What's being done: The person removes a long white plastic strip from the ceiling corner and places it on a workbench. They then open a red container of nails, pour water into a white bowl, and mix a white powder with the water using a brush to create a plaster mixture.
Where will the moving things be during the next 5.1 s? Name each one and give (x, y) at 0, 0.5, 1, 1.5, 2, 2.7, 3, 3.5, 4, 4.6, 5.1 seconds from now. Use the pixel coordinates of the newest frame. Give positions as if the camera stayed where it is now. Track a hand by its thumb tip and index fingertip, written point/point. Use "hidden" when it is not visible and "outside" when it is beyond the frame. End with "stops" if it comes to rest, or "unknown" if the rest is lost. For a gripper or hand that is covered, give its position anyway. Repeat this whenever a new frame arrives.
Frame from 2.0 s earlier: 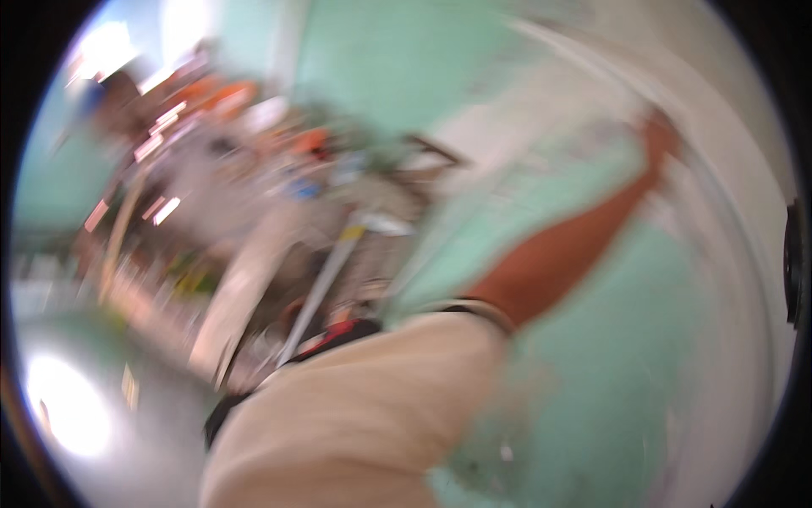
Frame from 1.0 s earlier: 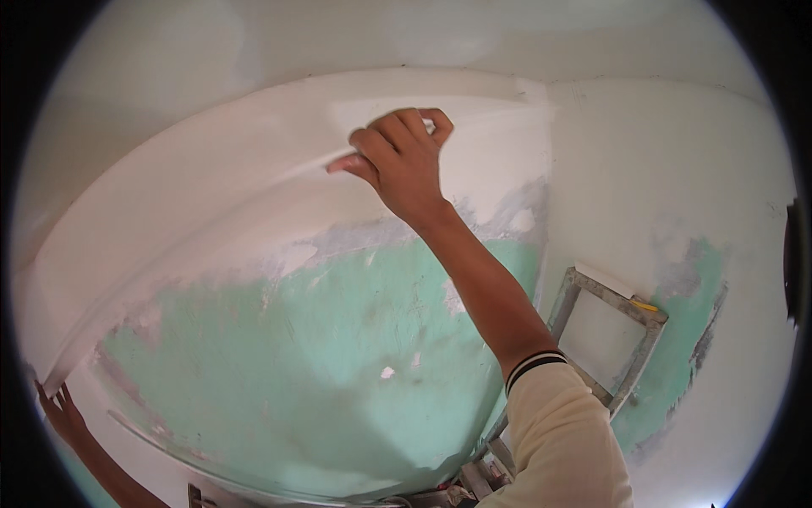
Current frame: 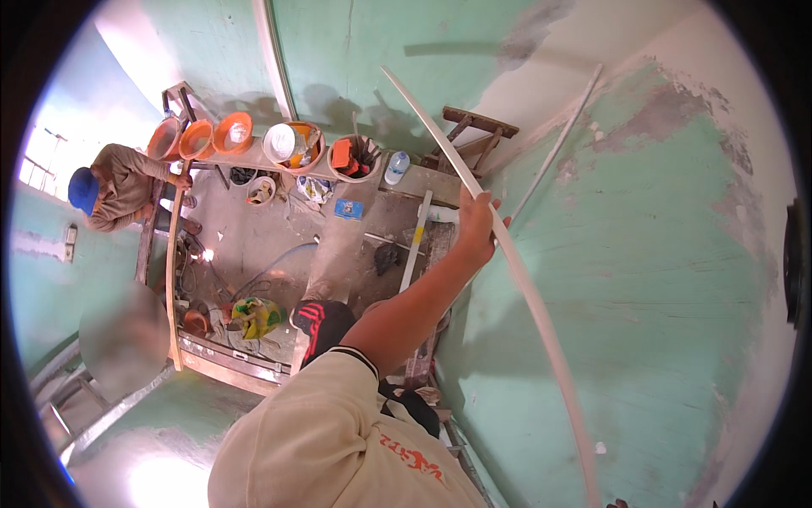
long white molding strip: (538, 311) (465, 280) (440, 372) (401, 295) (348, 253) (289, 327) (248, 348) (231, 329) (248, 291) (268, 276) (274, 275)
left hand: (491, 196)/(478, 182) (447, 178)/(443, 170) (414, 186)/(421, 190) (386, 185)/(393, 182) (300, 155)/(306, 149) (217, 299)/(220, 295) (185, 332)/(189, 329) (167, 324)/(172, 320) (185, 308)/(189, 303) (196, 301)/(200, 299) (186, 299)/(185, 311)
right hand: outside/(617, 503) outside/(515, 496) (434, 500)/(465, 486) outside outside/(511, 492) (487, 415)/(489, 376) (418, 391)/(415, 353) (321, 339)/(314, 313) (315, 295)/(310, 278) (318, 282)/(316, 267) (362, 171)/(366, 177)

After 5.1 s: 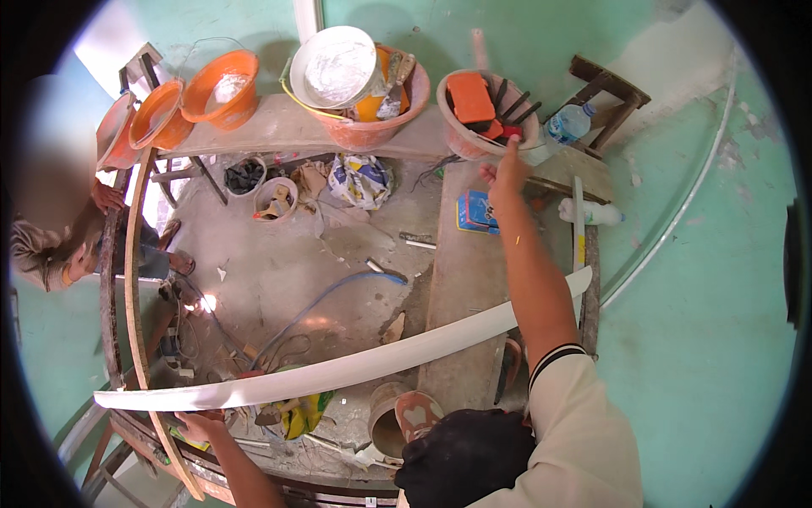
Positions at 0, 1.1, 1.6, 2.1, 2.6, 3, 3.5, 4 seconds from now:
long white molding strip: (349, 370) (379, 370) stops
black box with orange lid: (469, 98) (492, 227) (454, 264) (330, 336) (332, 341) (353, 336) (390, 331) (402, 330)
black nail box with red-orange lid: (490, 128) (490, 128) (490, 128) (490, 128) (468, 116) (531, 130) (473, 273) (479, 274)
left hand: (175, 406)/(179, 419) (221, 335)/(201, 331) (328, 316)/(322, 299) (322, 346)/(333, 317) (328, 353)/(337, 323) (347, 350)/(351, 318) (371, 338)/(378, 310) (361, 322)/(387, 305)
right hand: (514, 136)/(512, 150) (517, 224)/(517, 228) (485, 264)/(471, 256) (498, 126)/(509, 120) (479, 115)/(490, 121) (556, 150)/(543, 141) (498, 272)/(493, 264) (455, 281)/(452, 261)

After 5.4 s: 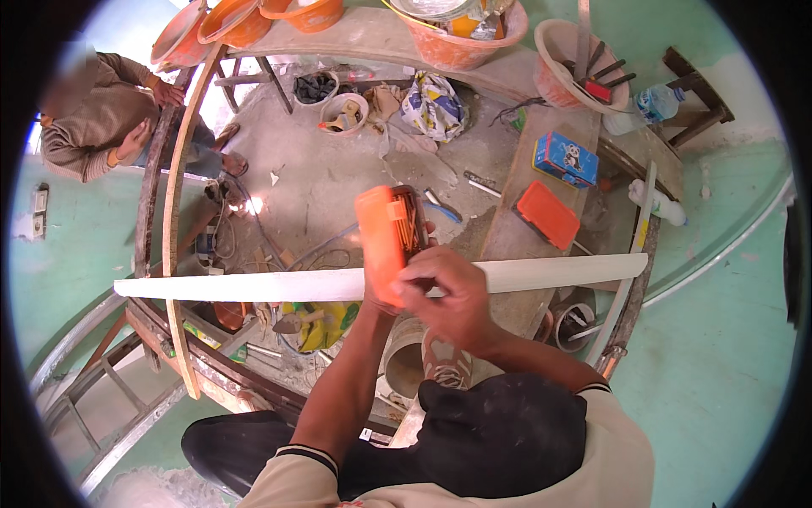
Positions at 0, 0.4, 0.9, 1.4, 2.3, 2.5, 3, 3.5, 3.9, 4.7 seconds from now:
black box with orange lid: (391, 241) (331, 232) (246, 181) (111, 195) (133, 77) stops
black nail box with red-orange lid: (547, 215) (547, 215) (547, 215) (520, 195) (432, 205) (403, 217) (357, 247) (169, 169) (139, 158) hidden
left hand: (372, 226)/(411, 216) (343, 226)/(389, 204) (231, 203)/(249, 168) (115, 188)/(127, 170) (319, 198)/(370, 186) (339, 229)/(401, 203) (298, 245)/(375, 209) (133, 206)/(153, 170) (104, 195)/(130, 158) (149, 190)/(173, 184)
right hand: (399, 287)/(406, 272) (387, 278)/(395, 262) (485, 217)/(504, 184) (537, 232)/(554, 193) (431, 249)/(464, 194) (416, 265)/(439, 211) (397, 282)/(398, 250) (458, 247)/(459, 232) (558, 164)/(552, 165) (555, 114)/(549, 111)

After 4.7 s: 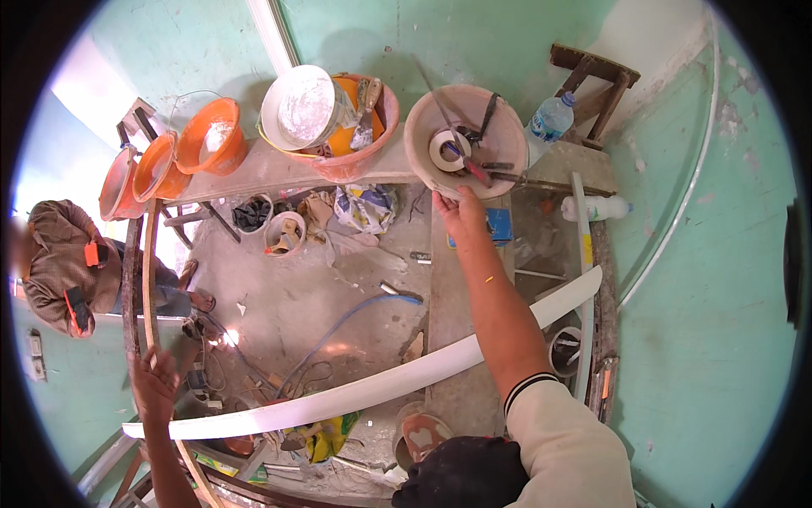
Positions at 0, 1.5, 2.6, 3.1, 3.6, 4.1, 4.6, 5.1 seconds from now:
black nail box with red-orange lid: (76, 309) (76, 309) (76, 309) (76, 309) (76, 309) (76, 309) (111, 351) (167, 375)
left hand: (134, 355)/(152, 346) (246, 432)/(235, 410) (132, 281)/(126, 269) (124, 271)/(114, 267) (99, 303)/(110, 300) (112, 330)/(124, 329) (116, 357)/(134, 344) (191, 368)/(197, 348)
right hand: (459, 183)/(454, 181) (454, 193)/(453, 185) (488, 204)/(485, 207) (514, 212)/(511, 210) (506, 219)/(501, 217) (482, 229)/(477, 229) (427, 258)/(423, 257) (280, 346)/(278, 327)

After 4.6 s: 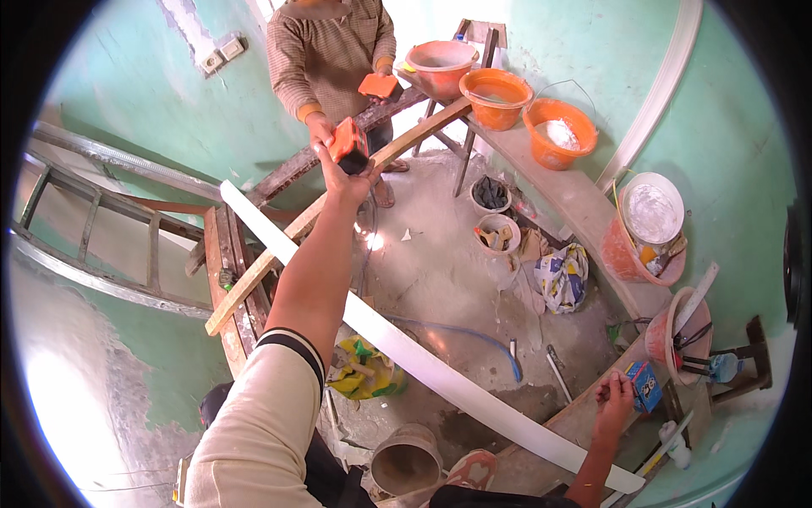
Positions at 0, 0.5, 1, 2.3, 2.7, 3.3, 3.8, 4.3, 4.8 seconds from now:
black nail box with red-orange lid: (349, 146) (430, 245) (483, 349) (491, 353) (500, 361) (517, 371) (531, 370) (530, 368) (511, 365)
small bunch of nails: hidden hidden hidden hidden hidden hidden (565, 372) (573, 369) (698, 346)
left hand: (324, 150)/(343, 163) (401, 248)/(417, 241) (470, 330)/(504, 334) (451, 339)/(504, 336) (462, 342)/(504, 343) (492, 348)/(534, 351) (500, 346)/(551, 358) (503, 345)/(555, 355) (472, 348)/(528, 344)
right hand: (618, 375)/(614, 371) (511, 328)/(514, 313) (516, 353)/(524, 341) (495, 392)/(499, 369) (506, 384)/(511, 369) (539, 388)/(542, 376) (571, 379)/(570, 372) (581, 374)/(577, 367) (703, 344)/(703, 342)

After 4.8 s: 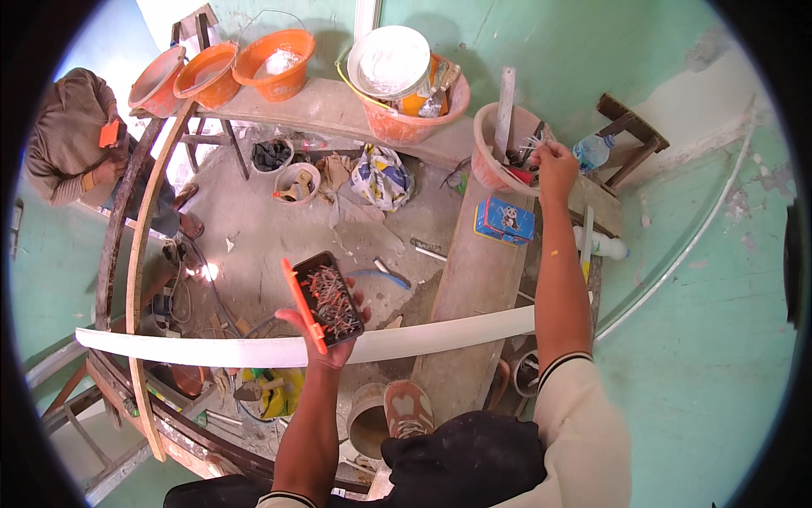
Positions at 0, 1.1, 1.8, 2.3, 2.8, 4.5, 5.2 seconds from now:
black nail box with red-orange lid: (325, 301) (81, 239) hidden hidden hidden hidden hidden
white bowl: (390, 62) (390, 62) (390, 62) (390, 62) (390, 62) (245, 283) (324, 262)
small bunch of nails: (530, 147) (527, 260) hidden hidden hidden hidden hidden
left hand: (272, 317)/(330, 269) (69, 240)/(77, 217) (193, 259)/(199, 247) (333, 345)/(335, 322) (307, 349)/(311, 325) (191, 270)/(218, 239) (237, 269)/(271, 252)
right hand: (534, 142)/(535, 141) (529, 261)/(529, 255) (478, 326)/(480, 325) (490, 330)/(493, 328) (493, 290)/(494, 289) (302, 288)/(300, 244) (345, 304)/(360, 275)

